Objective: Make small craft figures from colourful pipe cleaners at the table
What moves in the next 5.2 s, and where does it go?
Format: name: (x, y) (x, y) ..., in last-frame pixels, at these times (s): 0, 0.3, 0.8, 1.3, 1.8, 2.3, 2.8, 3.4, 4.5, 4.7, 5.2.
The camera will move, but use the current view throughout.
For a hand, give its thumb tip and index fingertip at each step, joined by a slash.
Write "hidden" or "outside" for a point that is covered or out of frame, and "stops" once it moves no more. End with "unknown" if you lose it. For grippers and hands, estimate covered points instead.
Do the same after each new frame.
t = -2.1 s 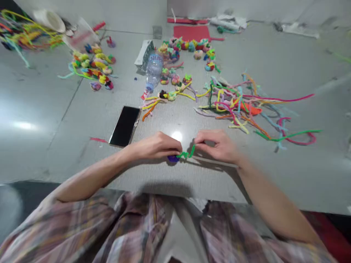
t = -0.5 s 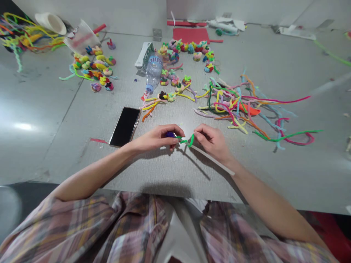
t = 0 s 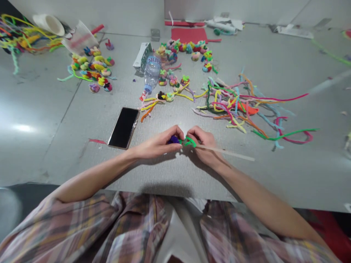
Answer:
purple and green pipe cleaner figure: (178, 141) (172, 138) (172, 142) (172, 143) (172, 146) (174, 146) (175, 142) (173, 155) (172, 151) (173, 152) (175, 154)
thin translucent plastic stick: (220, 151) (206, 169) (200, 167) (189, 161) (192, 161) (194, 162) (193, 157) (204, 178) (191, 162) (194, 162) (211, 172)
left hand: (183, 147)/(182, 142) (181, 146)/(176, 138) (172, 147)/(174, 143) (173, 147)/(174, 143) (172, 150)/(175, 148) (179, 149)/(178, 146) (178, 140)/(175, 139) (176, 151)/(176, 152) (183, 143)/(173, 148) (182, 145)/(172, 151) (182, 147)/(172, 153)
right hand: (185, 135)/(188, 141) (183, 140)/(186, 144) (183, 147)/(187, 147) (183, 149)/(177, 147) (180, 149)/(180, 151) (179, 148)/(182, 151) (185, 143)/(186, 147) (182, 152)/(185, 156) (184, 148)/(187, 153) (183, 150)/(187, 155) (184, 149)/(190, 156)

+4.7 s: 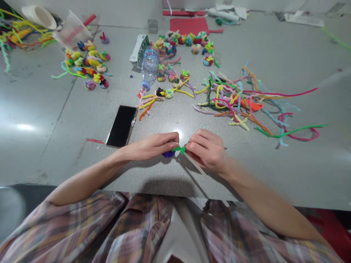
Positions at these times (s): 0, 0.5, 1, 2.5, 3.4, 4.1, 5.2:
thin translucent plastic stick: (194, 162) (212, 174) (196, 186) (196, 165) hidden hidden (220, 164)
left hand: (181, 145)/(171, 151) (182, 146)/(171, 153) (179, 150)/(167, 155) (182, 155)/(171, 151) (182, 148)/(170, 151) (180, 144)/(169, 150) (181, 145)/(181, 150)
right hand: (183, 150)/(187, 155) (184, 148)/(191, 156) (183, 154)/(179, 155) (181, 156)/(186, 151) (180, 149)/(180, 151) (180, 144)/(187, 150) (191, 141)/(193, 148)

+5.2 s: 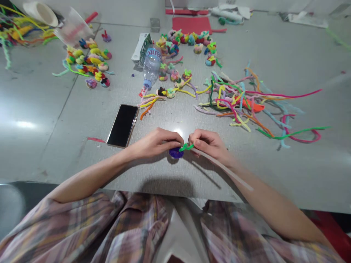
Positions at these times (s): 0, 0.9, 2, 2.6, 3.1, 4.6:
thin translucent plastic stick: (222, 165) (198, 160) (218, 158) (203, 137) hidden hidden
left hand: (182, 145)/(182, 150) (186, 140)/(184, 140) (185, 146)/(184, 145) (178, 142)/(186, 138) (181, 146)/(182, 148) (180, 142)/(182, 143)
right hand: (193, 141)/(195, 149) (187, 135)/(191, 143) (187, 132)/(189, 142) (182, 136)/(185, 149) (186, 146)/(185, 149) (189, 141)/(186, 142)

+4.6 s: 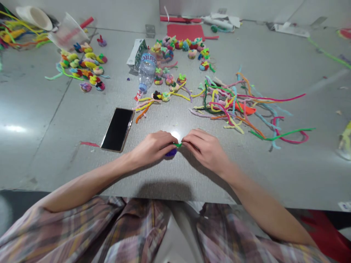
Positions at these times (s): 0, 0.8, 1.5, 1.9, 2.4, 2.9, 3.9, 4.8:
purple and green pipe cleaner figure: (173, 150) (173, 151) (173, 149) (176, 158) (173, 145) (173, 144) (175, 149) (173, 153)
thin translucent plastic stick: hidden (215, 155) (209, 164) (205, 169) (215, 143) (212, 137) (204, 135) hidden
left hand: (175, 146)/(177, 146) (178, 144)/(179, 145) (175, 143)/(183, 143) (178, 154)/(186, 154) (174, 140)/(179, 139) (172, 138)/(178, 137) (175, 143)/(181, 141) (176, 147)/(182, 148)
right hand: (183, 144)/(181, 145) (178, 149)/(184, 158) (185, 144)/(181, 145) (185, 153)/(186, 162) (179, 146)/(174, 151) (181, 147)/(179, 146) (181, 147)/(185, 151) (180, 148)/(180, 147)

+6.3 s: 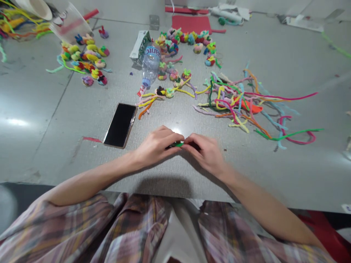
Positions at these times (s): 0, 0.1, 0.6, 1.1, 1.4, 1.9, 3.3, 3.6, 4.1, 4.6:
purple and green pipe cleaner figure: (177, 145) (177, 145) (176, 141) (164, 127) (160, 136) (174, 141) (179, 138) (179, 138) (178, 134) (180, 137)
left hand: (183, 149)/(183, 143) (182, 147)/(182, 143) (180, 144)/(181, 142) (174, 129)/(172, 125) (165, 139)/(163, 125) (177, 145)/(183, 135) (178, 142)/(187, 135) (181, 143)/(188, 136) (180, 138)/(183, 128) (179, 141)/(187, 133)
right hand: (181, 146)/(186, 148) (180, 146)/(186, 146) (186, 142)/(183, 142) (210, 124)/(208, 119) (205, 122)/(203, 122) (180, 145)/(176, 142) (183, 143)/(183, 144) (185, 139)/(182, 136) (184, 141)/(180, 140) (183, 141)/(185, 143)

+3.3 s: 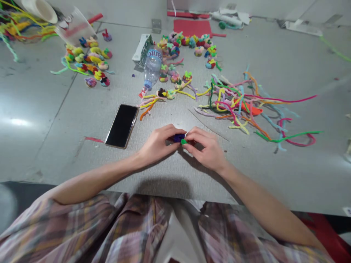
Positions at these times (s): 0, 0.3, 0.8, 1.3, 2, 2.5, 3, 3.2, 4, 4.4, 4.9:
left hand: (179, 143)/(188, 136) (182, 144)/(189, 137) (180, 138)/(184, 129) (180, 142)/(188, 134) (185, 146)/(189, 138) (183, 143)/(187, 140) (184, 140)/(182, 138) (182, 144)/(179, 140) (182, 146)/(179, 144) (179, 142)/(176, 138) (185, 145)/(179, 141)
right hand: (184, 144)/(184, 145) (186, 140)/(182, 137) (184, 142)/(181, 141) (184, 142)/(186, 144) (182, 143)/(186, 145) (183, 144)/(186, 140) (183, 143)/(185, 140) (182, 144)/(183, 140) (183, 145)/(184, 143) (184, 144)/(182, 136) (182, 143)/(184, 140)

